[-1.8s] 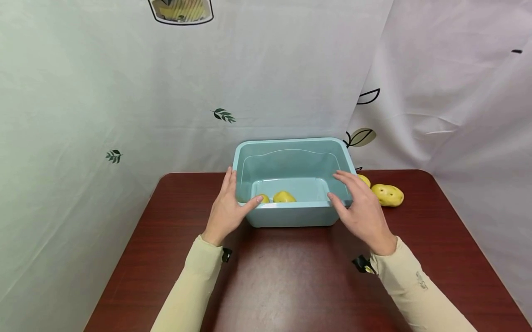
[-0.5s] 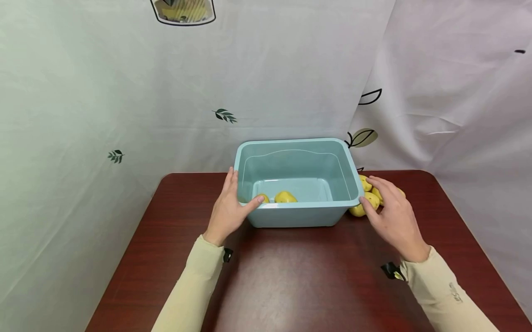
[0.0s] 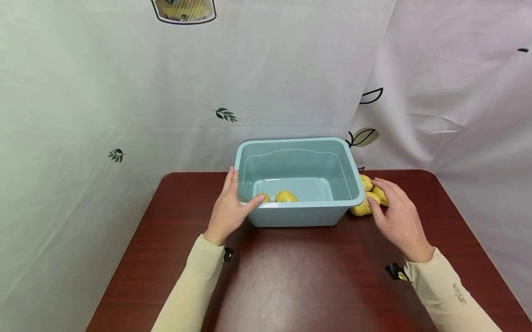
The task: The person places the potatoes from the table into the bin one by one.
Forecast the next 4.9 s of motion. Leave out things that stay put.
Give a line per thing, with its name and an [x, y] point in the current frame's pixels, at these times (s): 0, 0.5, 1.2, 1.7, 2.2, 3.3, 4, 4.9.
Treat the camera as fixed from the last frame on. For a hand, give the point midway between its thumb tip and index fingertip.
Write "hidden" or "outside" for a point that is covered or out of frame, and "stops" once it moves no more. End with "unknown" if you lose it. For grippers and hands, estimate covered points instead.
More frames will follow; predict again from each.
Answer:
right hand: [370, 192] [371, 193] [373, 196] [373, 202] [371, 204] [367, 205] [369, 207] [367, 210]

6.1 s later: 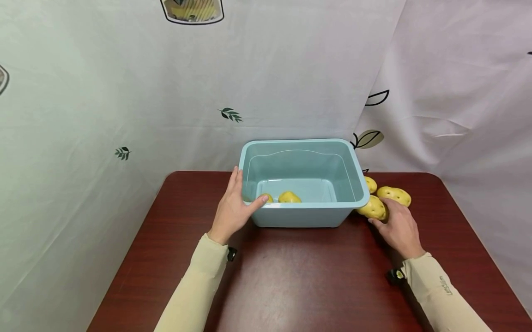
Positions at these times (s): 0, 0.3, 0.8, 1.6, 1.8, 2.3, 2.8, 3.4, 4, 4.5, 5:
yellow potato: [372, 207] [374, 207] [376, 204] [381, 200] [382, 199] [384, 195] [386, 192] [390, 188] [391, 185] [392, 183] [388, 181]
right hand: [376, 212] [378, 211] [379, 208] [383, 204] [384, 203] [387, 200] [391, 198] [395, 194] [397, 191] [397, 188] [394, 186]

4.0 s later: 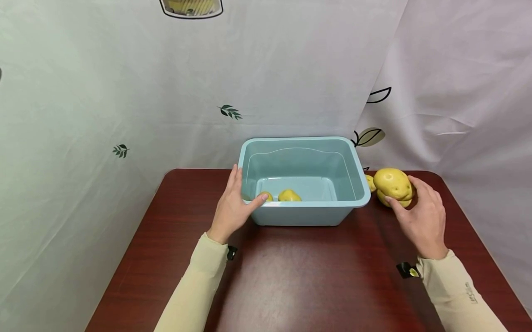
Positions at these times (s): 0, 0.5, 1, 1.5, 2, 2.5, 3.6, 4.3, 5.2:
yellow potato: [392, 184] [393, 182] [389, 179] [385, 178] [379, 176] [371, 177] [355, 178] [343, 178] [330, 177]
right hand: [398, 190] [398, 187] [395, 184] [389, 184] [383, 182] [376, 182] [358, 183] [346, 183] [333, 182]

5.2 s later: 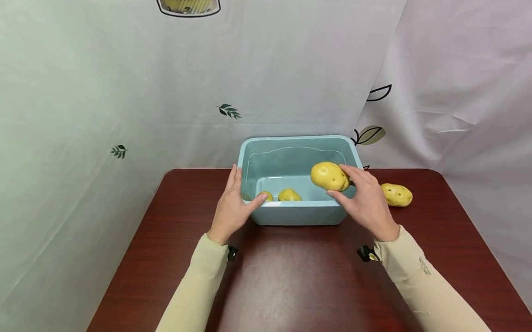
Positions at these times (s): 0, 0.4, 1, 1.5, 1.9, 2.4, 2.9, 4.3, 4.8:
yellow potato: [330, 177] [328, 179] [317, 177] stops
right hand: [333, 181] [330, 182] [333, 184] [342, 184] [356, 180] [367, 180] [377, 181] [392, 192] [393, 193]

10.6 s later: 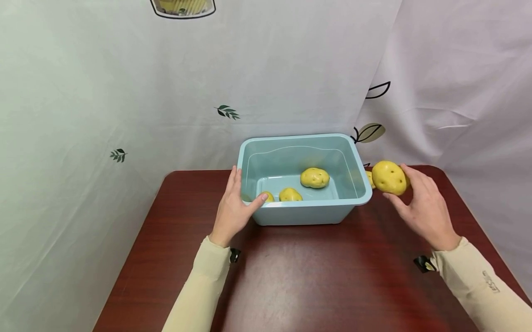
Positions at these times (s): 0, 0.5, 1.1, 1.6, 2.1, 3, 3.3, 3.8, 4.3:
yellow potato: [390, 178] [386, 176] [379, 176] [372, 173] [364, 172] [350, 172] [345, 173] [341, 174] [340, 183]
right hand: [394, 183] [391, 181] [382, 180] [376, 177] [368, 176] [354, 175] [348, 176] [345, 177] [342, 180]

